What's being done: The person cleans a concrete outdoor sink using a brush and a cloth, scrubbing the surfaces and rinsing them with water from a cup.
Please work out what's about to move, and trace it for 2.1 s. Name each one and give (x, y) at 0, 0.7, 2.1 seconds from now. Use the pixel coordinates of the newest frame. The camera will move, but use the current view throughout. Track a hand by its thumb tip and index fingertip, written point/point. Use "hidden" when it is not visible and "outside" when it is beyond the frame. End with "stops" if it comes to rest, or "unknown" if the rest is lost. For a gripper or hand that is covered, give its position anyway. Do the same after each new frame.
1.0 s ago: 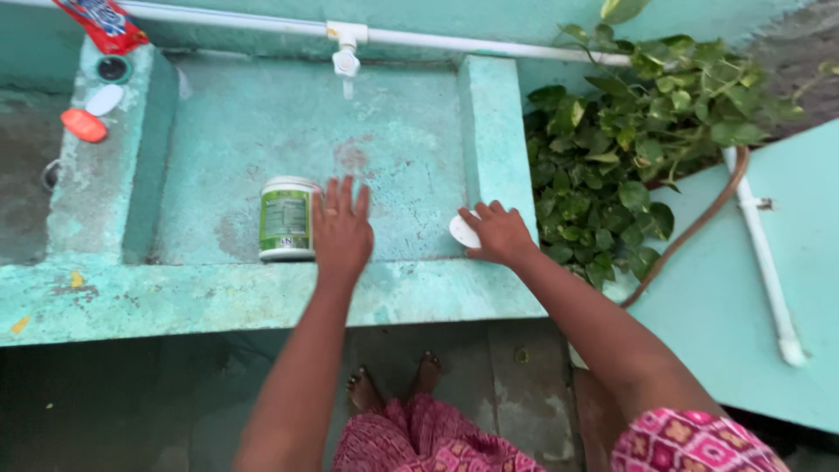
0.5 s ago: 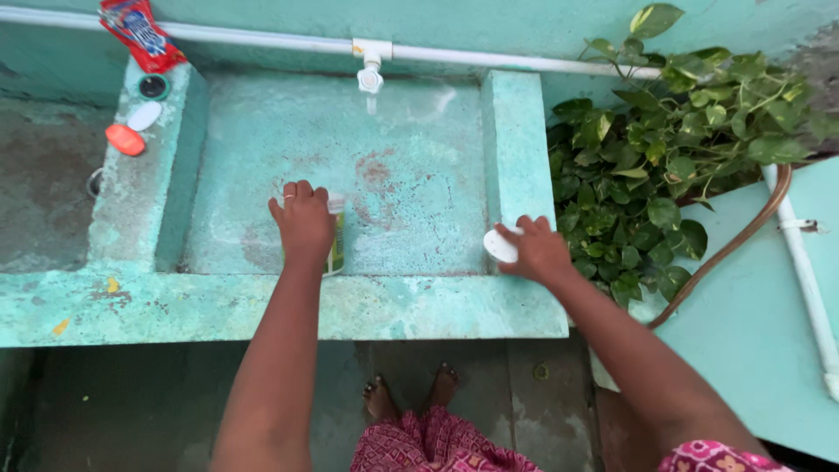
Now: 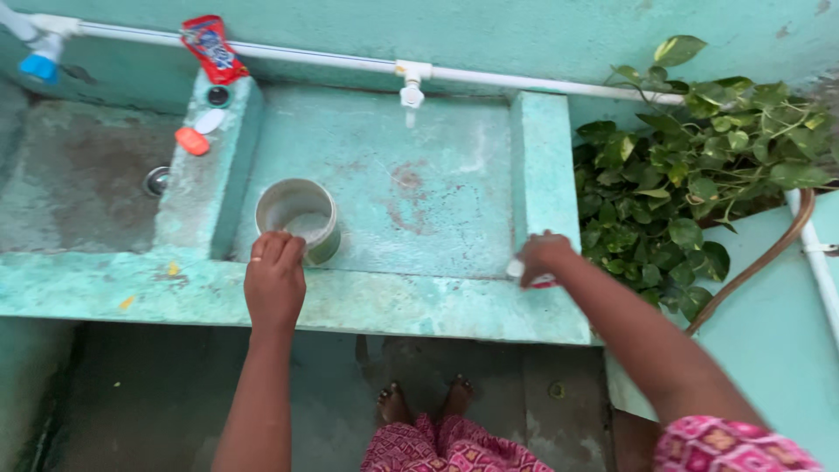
white plastic tub with green label: (299, 222) (554, 243) (166, 177)
white oval scrub brush: (530, 273) hidden (593, 220)
left hand: (298, 254)/(302, 244) (504, 197)/(508, 206) (146, 171)/(127, 173)
right hand: (523, 290)/(519, 261) (531, 214)/(541, 196) (390, 230)/(399, 192)

